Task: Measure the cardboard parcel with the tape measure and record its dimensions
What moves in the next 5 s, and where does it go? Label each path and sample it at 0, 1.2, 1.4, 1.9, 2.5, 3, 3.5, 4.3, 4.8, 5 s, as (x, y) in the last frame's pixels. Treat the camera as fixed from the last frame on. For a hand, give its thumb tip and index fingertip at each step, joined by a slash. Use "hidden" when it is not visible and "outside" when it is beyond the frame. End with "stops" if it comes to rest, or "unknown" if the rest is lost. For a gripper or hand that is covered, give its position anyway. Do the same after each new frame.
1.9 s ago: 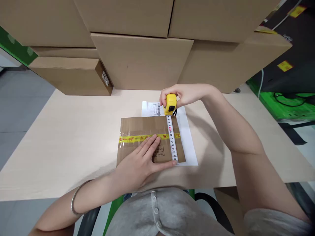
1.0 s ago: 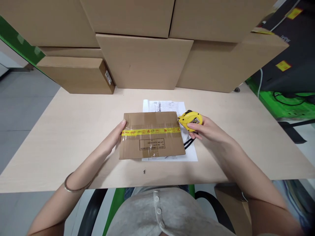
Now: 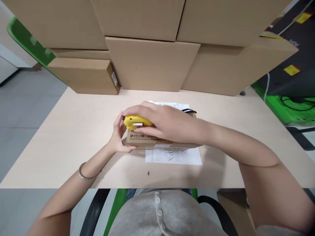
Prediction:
small cardboard parcel with yellow tape: (161, 134) (165, 130) (164, 130) (162, 139) (157, 138) (155, 138) stops
yellow tape measure: (136, 122) (226, 127) (193, 120) (138, 119) (153, 144) (153, 142) stops
black pen: hidden hidden hidden hidden hidden hidden (211, 138) (209, 145) stops
left hand: (138, 151)/(121, 116) (135, 152)/(133, 125) (136, 152)/(131, 124) (133, 148)/(124, 114) (133, 122)/(136, 123) stops
right hand: (137, 130)/(124, 120) (224, 134)/(216, 121) (194, 128)/(185, 114) (142, 123)/(124, 117) (151, 149)/(146, 132) (181, 136)/(187, 138) (185, 138)/(192, 141) (184, 147)/(192, 148) stops

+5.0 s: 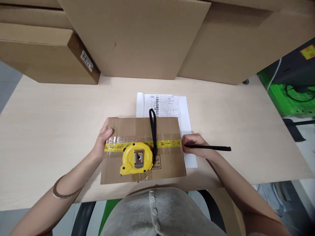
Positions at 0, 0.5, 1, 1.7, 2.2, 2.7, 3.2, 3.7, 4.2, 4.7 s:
yellow tape measure: (137, 159) (137, 159) (137, 159) (137, 159) (137, 159) (137, 159) (133, 164) (109, 147) (192, 138) (201, 141)
black pen: (208, 147) (208, 147) (209, 148) (209, 148) (210, 147) (180, 129) hidden hidden hidden hidden
left hand: (114, 128)/(117, 123) (114, 128)/(117, 123) (112, 128)/(117, 124) (112, 129)/(117, 125) (111, 128)/(117, 125) (99, 135)/(107, 114) (92, 143)/(116, 130) (81, 138)/(112, 121) (107, 143)/(117, 130) (106, 142)/(116, 129)
right hand: (179, 149)/(188, 149) (179, 149)/(188, 149) (179, 149)/(189, 149) (180, 148)/(189, 148) (180, 147)/(190, 147) (180, 132)/(189, 142) (126, 189)/(126, 148) (107, 156)/(94, 138) (185, 149)/(183, 131) (193, 150)/(194, 135)

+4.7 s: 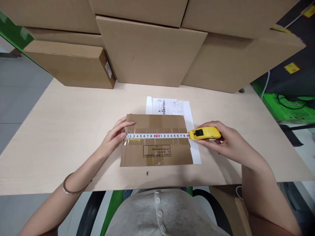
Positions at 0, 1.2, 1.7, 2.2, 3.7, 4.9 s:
yellow tape measure: (205, 134) (185, 147) (174, 101) (178, 102) (180, 125) (228, 136)
left hand: (124, 133)/(132, 124) (163, 172)/(168, 159) (169, 175)/(183, 159) (169, 176)/(187, 159) (136, 161)/(114, 118) (134, 157)/(126, 131)
right hand: (199, 141)/(199, 129) (192, 147)/(180, 154) (181, 104)/(169, 105) (179, 106)/(171, 105) (175, 143)/(171, 112) (224, 144)/(217, 127)

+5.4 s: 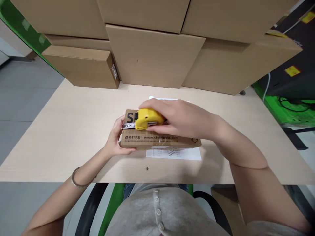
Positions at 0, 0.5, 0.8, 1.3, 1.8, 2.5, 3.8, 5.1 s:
yellow tape measure: (149, 119) (146, 128) (155, 131) (155, 126) stops
black pen: hidden hidden hidden (190, 139) (213, 139) (210, 140) (212, 140) (189, 122)
left hand: (136, 153)/(120, 122) (135, 116)/(137, 112) (140, 118)/(140, 117) (138, 119)/(138, 117) (138, 119)/(137, 118) (137, 119)/(137, 118) (137, 119)/(137, 119) (130, 120)/(131, 108)
right hand: (151, 129)/(143, 115) (141, 137)/(140, 117) (149, 135)/(150, 123) (184, 129)/(192, 134) (190, 135)/(194, 139) (185, 141)/(191, 143) (185, 140)/(193, 143) (186, 129)/(196, 137)

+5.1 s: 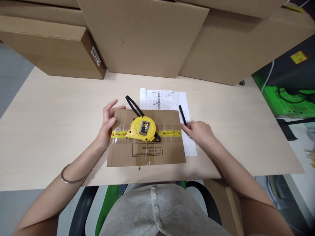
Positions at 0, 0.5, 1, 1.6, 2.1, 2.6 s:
yellow tape measure: (143, 128) (141, 129) (120, 129) (185, 128) (196, 131) (111, 138)
black pen: (184, 118) (178, 117) (167, 116) stops
left hand: (115, 119)/(117, 103) (106, 128)/(121, 120) (97, 123)/(121, 119) (114, 132)/(122, 121) (113, 131)/(121, 120) (91, 123)/(120, 117)
right hand: (180, 125)/(191, 133) (138, 142)/(142, 117) (121, 138)/(113, 117) (184, 137)/(178, 120) (190, 137)/(186, 123) (123, 136)/(102, 134)

